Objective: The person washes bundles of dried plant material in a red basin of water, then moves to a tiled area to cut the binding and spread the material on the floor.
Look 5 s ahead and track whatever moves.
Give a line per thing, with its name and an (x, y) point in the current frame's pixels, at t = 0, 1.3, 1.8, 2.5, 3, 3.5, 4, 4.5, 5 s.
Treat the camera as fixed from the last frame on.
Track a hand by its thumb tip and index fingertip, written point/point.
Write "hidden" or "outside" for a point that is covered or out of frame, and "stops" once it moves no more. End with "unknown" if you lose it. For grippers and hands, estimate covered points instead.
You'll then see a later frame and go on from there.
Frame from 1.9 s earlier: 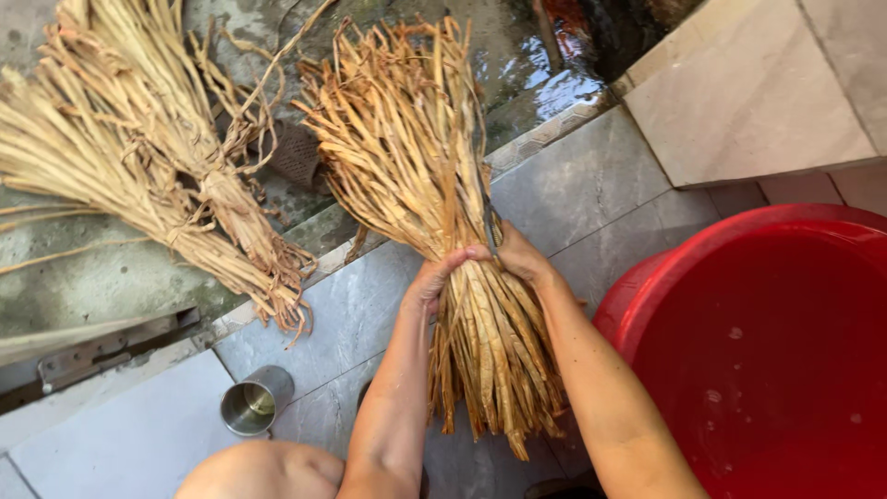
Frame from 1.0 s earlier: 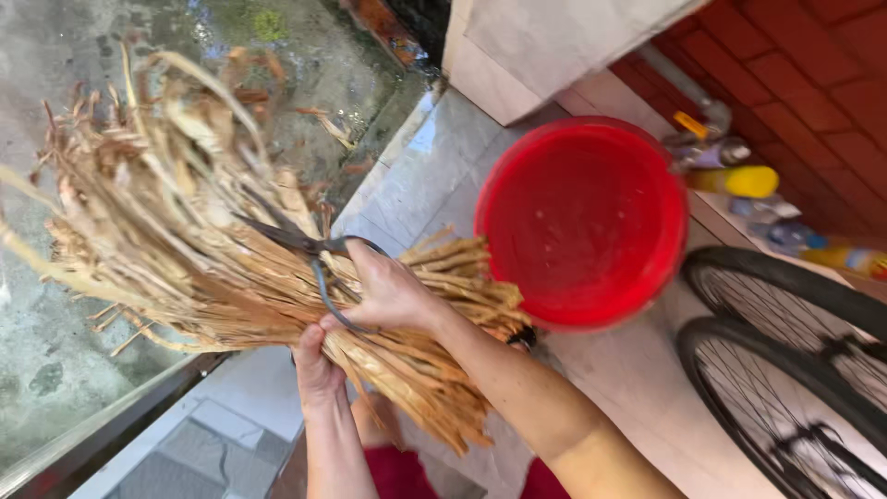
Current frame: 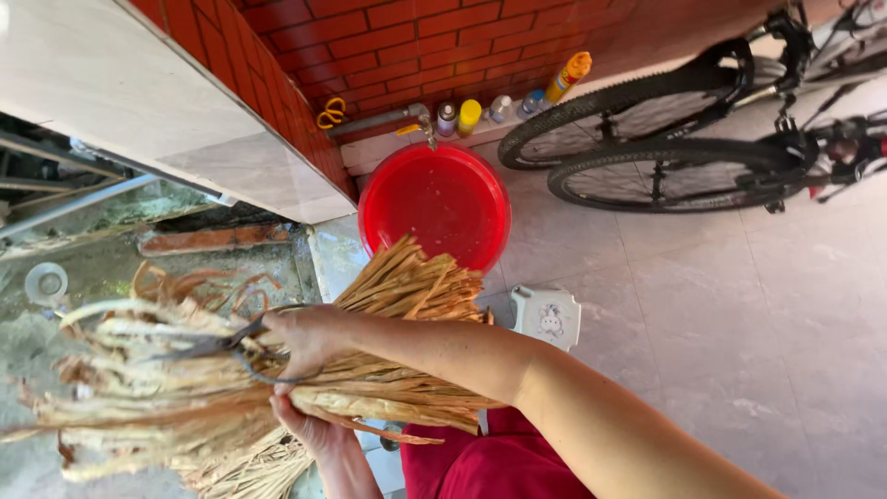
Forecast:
bundle of golden dried plant stalks: (270, 367) (221, 371) (273, 356) (539, 318) (753, 460) outside outside outside outside
dark metal scissors: (233, 342) (152, 340) (234, 308) (538, 260) (801, 429) outside outside outside outside
left hand: (274, 399)/(290, 358) (213, 386)/(217, 358) (261, 369)/(276, 349) (514, 322)/(535, 297) (742, 435)/(745, 439) outside outside outside outside
right hand: (280, 400)/(257, 331) (214, 378)/(196, 329) (262, 369)/(264, 299) (526, 323)/(566, 260) (765, 453)/(798, 442) outside outside outside outside

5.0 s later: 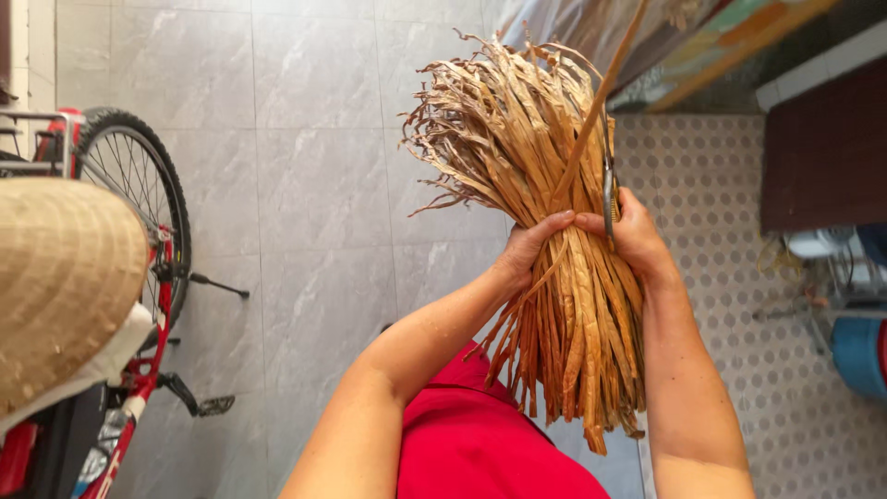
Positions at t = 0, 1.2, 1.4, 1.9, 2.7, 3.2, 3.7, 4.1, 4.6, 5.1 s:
bundle of golden dried plant stalks: (561, 222) outside outside outside outside outside outside outside outside outside
dark metal scissors: (608, 173) outside outside outside outside outside outside outside outside outside
left hand: (566, 214)/(569, 214) outside outside outside outside outside outside outside outside outside
right hand: (580, 218)/(591, 192) outside outside outside outside outside outside outside outside outside

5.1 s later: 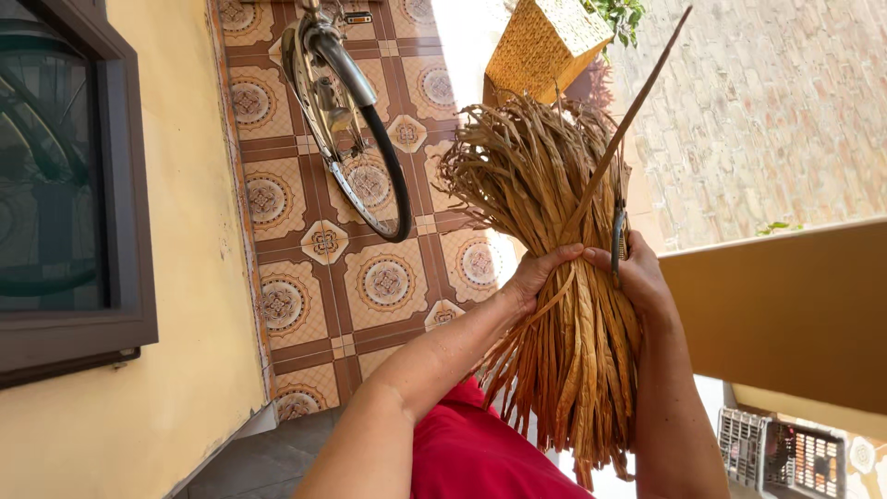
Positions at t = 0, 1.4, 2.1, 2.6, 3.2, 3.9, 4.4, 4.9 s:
bundle of golden dried plant stalks: (575, 263) outside outside outside outside outside outside outside
dark metal scissors: (618, 215) outside outside outside outside outside outside outside
left hand: (574, 251)/(579, 244) outside outside outside outside outside outside outside
right hand: (589, 251)/(604, 239) outside outside outside outside outside outside outside

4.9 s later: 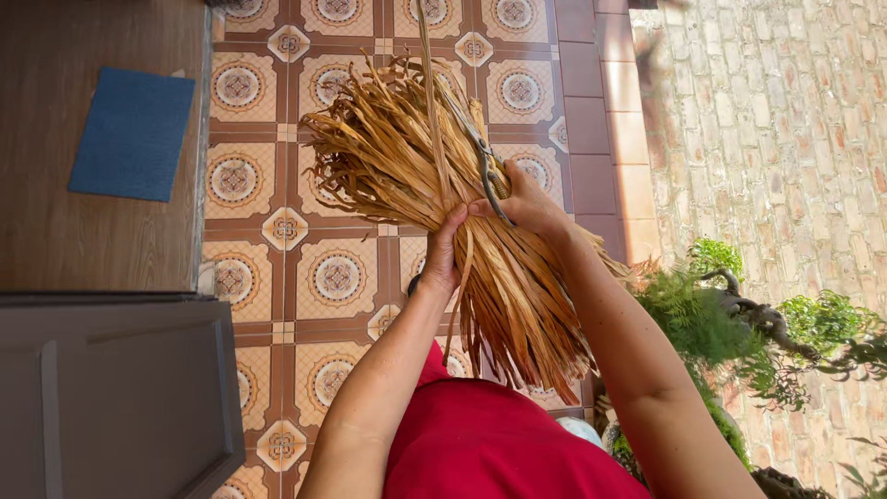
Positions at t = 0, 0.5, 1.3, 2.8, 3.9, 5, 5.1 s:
bundle of golden dried plant stalks: (464, 215) (522, 37) outside (474, 10) (487, 14) stops
dark metal scissors: (484, 152) outside outside (482, 3) (467, 47) (405, 90) (405, 90)
left hand: (461, 209)/(474, 199) (512, 43)/(518, 57) outside (489, 26)/(486, 42) (482, 38)/(481, 41) (488, 23)/(494, 1) (496, 32)/(502, 5)
right hand: (474, 209)/(493, 173) (521, 49)/(537, 37) outside (492, 21)/(491, 7) (490, 44)/(485, 34) (501, 23)/(497, 17) (502, 27)/(498, 22)

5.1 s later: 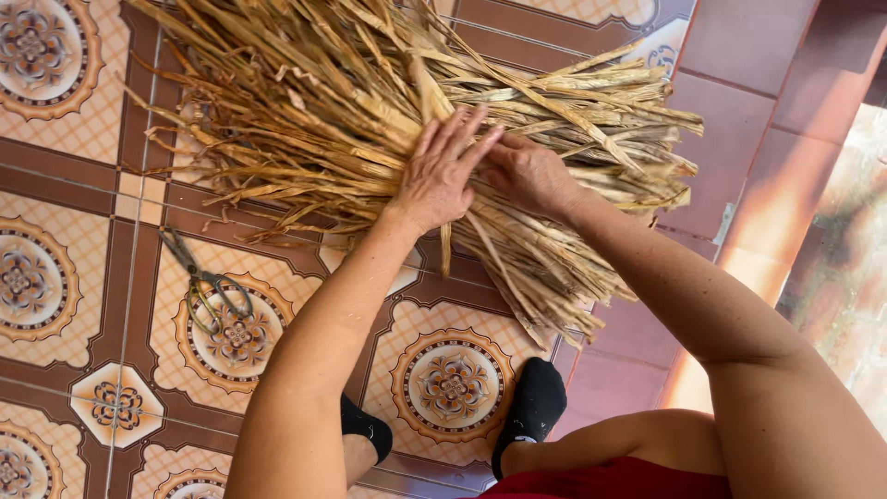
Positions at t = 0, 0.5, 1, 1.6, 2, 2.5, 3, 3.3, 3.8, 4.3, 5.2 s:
bundle of golden dried plant stalks: (430, 152) (412, 166) (401, 171) (404, 174) (400, 181) (402, 185) (399, 183) (392, 183) (382, 174) (391, 156) (397, 154)
left hand: (466, 181)/(492, 125) (438, 265)/(447, 213) (455, 182)/(462, 114) (477, 184)/(477, 118) (440, 211)/(424, 179) (398, 109)/(386, 77) (325, 141)/(304, 104) (470, 176)/(470, 134) (481, 186)/(477, 138) (487, 177)/(483, 130) (489, 170)/(485, 121)
right hand: (486, 171)/(484, 148) (533, 127)/(549, 89) (508, 166)/(503, 116) (504, 139)/(515, 79) (534, 81)/(546, 40) (554, 94)/(572, 72) (593, 28)/(604, 13) (572, 57)/(585, 40) outside outside (599, 16)/outside

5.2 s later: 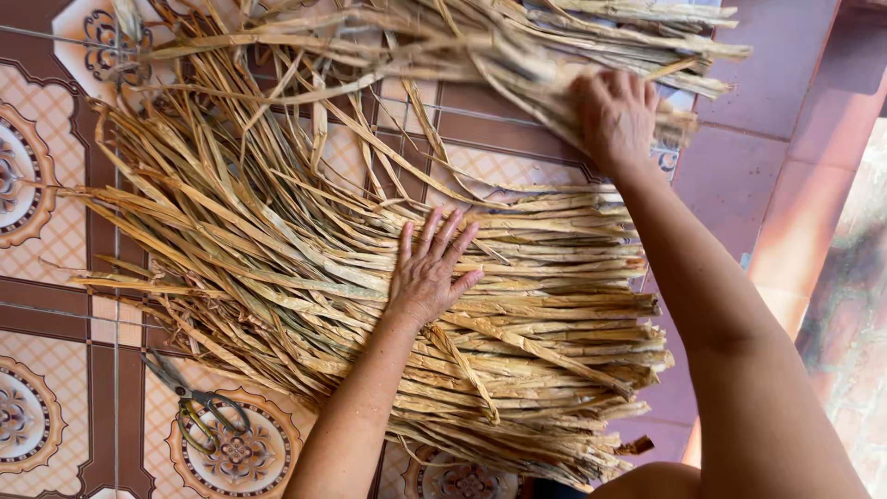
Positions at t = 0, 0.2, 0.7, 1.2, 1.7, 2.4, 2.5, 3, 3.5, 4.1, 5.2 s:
bundle of golden dried plant stalks: (381, 263) (379, 271) (375, 277) (381, 288) (387, 279) (399, 262) (397, 250) (413, 240) (405, 235) (423, 250) (413, 288)
left hand: (481, 273)/(473, 222) (481, 273)/(473, 221) (483, 273)/(474, 222) (489, 282)/(485, 236) (514, 357)/(506, 315) (467, 238)/(455, 200) (467, 221)/(459, 179) (500, 221)/(508, 188) (472, 217)/(480, 174) (474, 193)/(482, 169) (477, 357)/(476, 311)
right hand: (588, 96)/(587, 78) (603, 78)/(606, 59) (551, 111)/(547, 70) (532, 238)/(539, 197) (589, 196)/(597, 162) (720, 168)/(723, 154) (691, 179)/(691, 163) (616, 164)/(628, 159) (632, 167)/(648, 153) (658, 213)/(681, 190) (625, 305)/(642, 260)

